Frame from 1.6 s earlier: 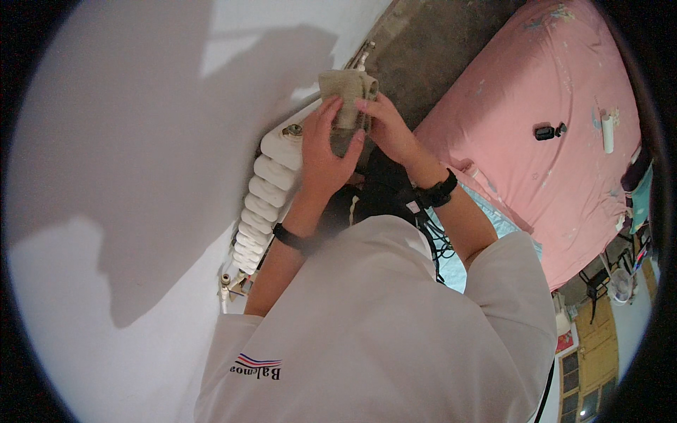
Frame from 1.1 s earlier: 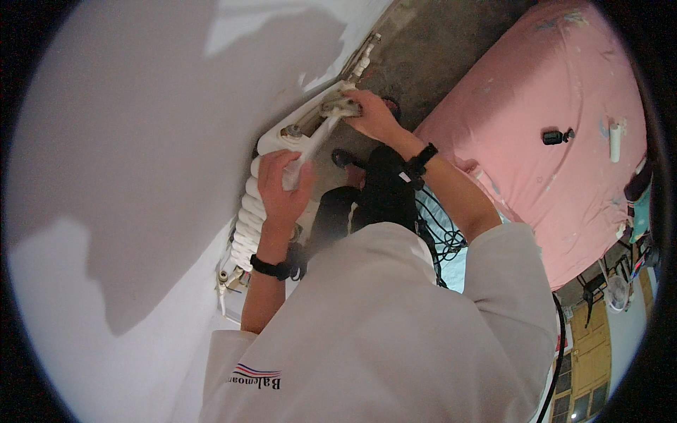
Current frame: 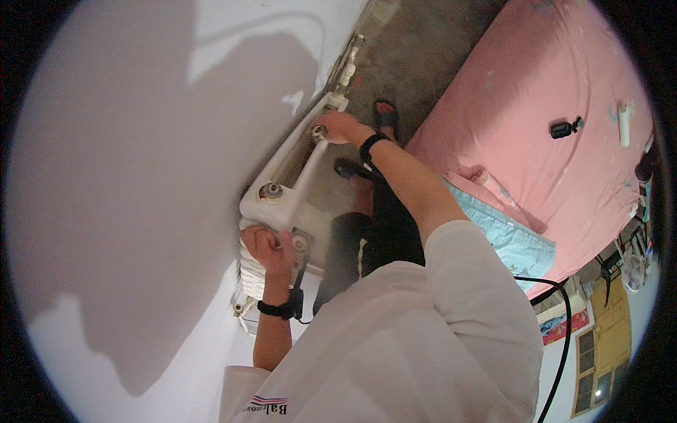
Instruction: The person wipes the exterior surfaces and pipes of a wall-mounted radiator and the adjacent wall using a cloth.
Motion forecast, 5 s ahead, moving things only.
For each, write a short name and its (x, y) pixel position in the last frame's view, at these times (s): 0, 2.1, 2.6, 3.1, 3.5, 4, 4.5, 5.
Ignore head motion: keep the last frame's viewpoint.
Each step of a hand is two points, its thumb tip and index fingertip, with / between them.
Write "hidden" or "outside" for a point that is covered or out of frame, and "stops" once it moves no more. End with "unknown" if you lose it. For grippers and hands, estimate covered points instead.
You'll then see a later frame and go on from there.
beige cleaning cloth: (329, 111) (464, 26) (215, 330) (202, 367) (253, 348) (276, 339) stops
left hand: (287, 229)/(273, 245) (288, 265)/(283, 263) (268, 346)/(268, 340) (263, 342)/(265, 343) (270, 344)/(272, 341) (285, 339)/(270, 338) (287, 340)/(273, 337) (291, 343)/(276, 337)
right hand: (332, 135)/(315, 128) (451, 34)/(455, 28) (253, 370)/(195, 335) (216, 378)/(191, 367) (259, 353)/(244, 345) (280, 340)/(268, 339) (287, 340)/(275, 333) (289, 346)/(278, 338)

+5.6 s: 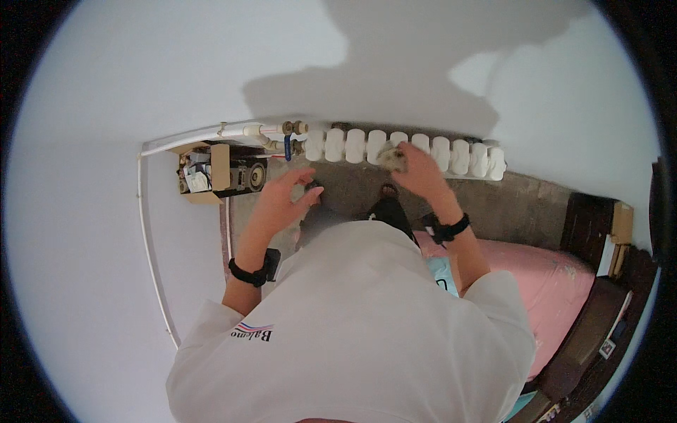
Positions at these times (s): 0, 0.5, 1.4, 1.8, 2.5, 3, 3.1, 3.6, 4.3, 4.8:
beige cleaning cloth: (391, 159) (430, 140) (271, 146) (273, 138) (287, 131) (291, 138) (294, 137) (284, 129) (282, 129) (270, 148)
left hand: (320, 195)/(314, 174) (257, 188)/(257, 172) (213, 172)/(214, 162) (212, 168)/(213, 158) (201, 169)/(204, 160) (199, 152)/(196, 136) (203, 153)/(198, 133) (216, 157)/(202, 131) stops
right hand: (385, 182)/(387, 158) (428, 158)/(431, 136) (269, 164)/(273, 143) (278, 147)/(283, 128) (286, 141)/(290, 130) (286, 141)/(300, 136) (288, 140)/(301, 135) (284, 139)/(284, 123) (281, 138)/(287, 130) (266, 153)/(278, 147)

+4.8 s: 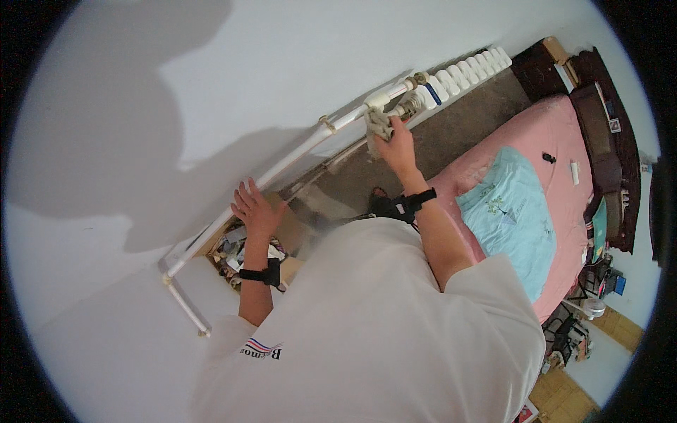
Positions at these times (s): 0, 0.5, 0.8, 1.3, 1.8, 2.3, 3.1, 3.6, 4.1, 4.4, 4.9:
beige cleaning cloth: (378, 126) (373, 131) (378, 128) (374, 135) (358, 120) (377, 117) (368, 132) (356, 138) (379, 116) (350, 139) (368, 136)
right hand: (375, 134)/(386, 119) (371, 134)/(384, 123) (374, 131)/(388, 123) (372, 138)/(382, 125) (360, 133)/(363, 109) (374, 129)/(382, 110) (366, 138)/(375, 124) (358, 134)/(363, 126) (376, 123)/(381, 107) (354, 146)/(357, 128) (367, 133)/(372, 124)

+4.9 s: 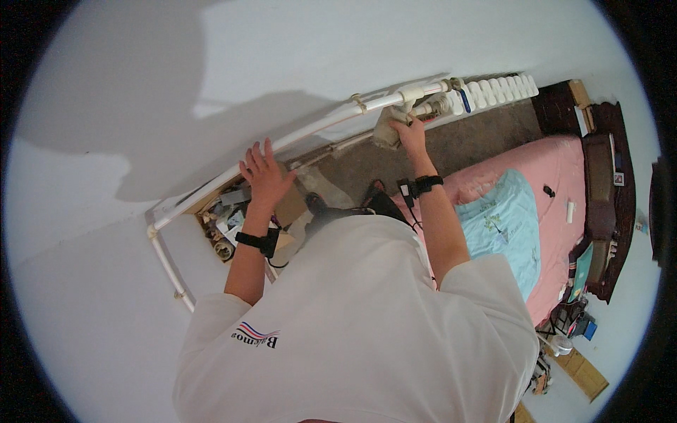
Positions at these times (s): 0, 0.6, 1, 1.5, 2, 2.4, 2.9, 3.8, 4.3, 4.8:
beige cleaning cloth: (389, 125) (373, 129) (359, 130) (357, 115) (365, 130) (365, 124) (361, 119) (330, 121) (346, 114) (274, 147)
left hand: (293, 172)/(265, 141) (292, 171)/(265, 141) (293, 171)/(265, 141) (293, 172)/(265, 140) (294, 170)/(265, 139) (293, 170)/(266, 140) (294, 170)/(265, 140) (284, 160)/(277, 149) (242, 176)/(236, 172) (244, 194)/(233, 185)
right hand: (389, 122)/(395, 115) (372, 135)/(376, 120) (358, 142)/(362, 120) (354, 127)/(363, 113) (362, 135)/(372, 124) (361, 131)/(371, 119) (359, 128)/(367, 110) (329, 130)/(336, 113) (342, 126)/(350, 106) (275, 158)/(277, 133)

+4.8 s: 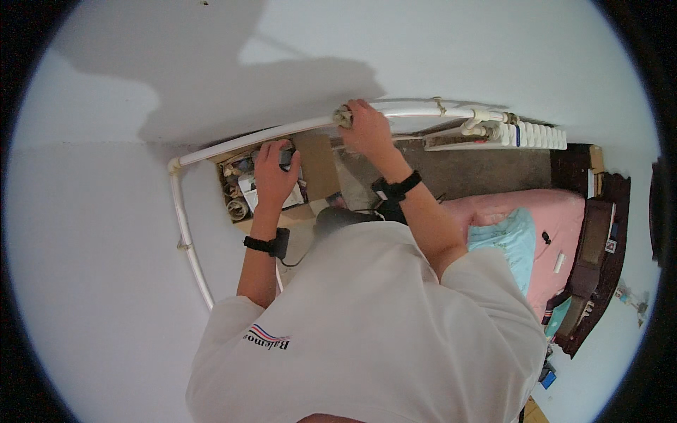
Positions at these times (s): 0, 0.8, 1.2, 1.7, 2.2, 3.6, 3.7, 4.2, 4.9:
beige cleaning cloth: (343, 117) (389, 116) (419, 111) (414, 113) (316, 125) (377, 117) (394, 115) (419, 115) (301, 137)
left hand: (296, 154)/(285, 142) (295, 145)/(280, 126) (290, 143)/(275, 124) (297, 146)/(280, 123) (300, 149)/(294, 120) (299, 145)/(287, 119) (298, 145)/(286, 119) (299, 145)/(287, 118) (293, 150)/(292, 120)
right hand: (340, 129)/(349, 106) (386, 121)/(395, 104) (416, 117)/(426, 103) (408, 119)/(418, 101) (325, 125)/(331, 109) (365, 127)/(378, 114) (382, 123)/(396, 112) (418, 120)/(429, 115) (304, 146)/(309, 128)

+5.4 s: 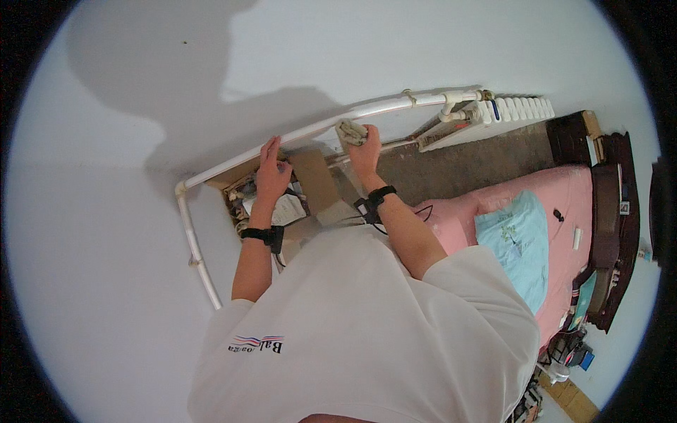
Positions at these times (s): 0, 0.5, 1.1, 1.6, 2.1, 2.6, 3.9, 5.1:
beige cleaning cloth: (351, 133) (412, 118) (335, 137) (298, 154) (322, 135) (286, 128) (310, 114) (389, 101)
right hand: (343, 141)/(356, 132) (407, 123)/(420, 118) (336, 144)/(346, 129) (294, 164)/(300, 148) (323, 151)/(325, 134) (298, 135)/(291, 125) (302, 134)/(300, 132) (390, 115)/(383, 106)

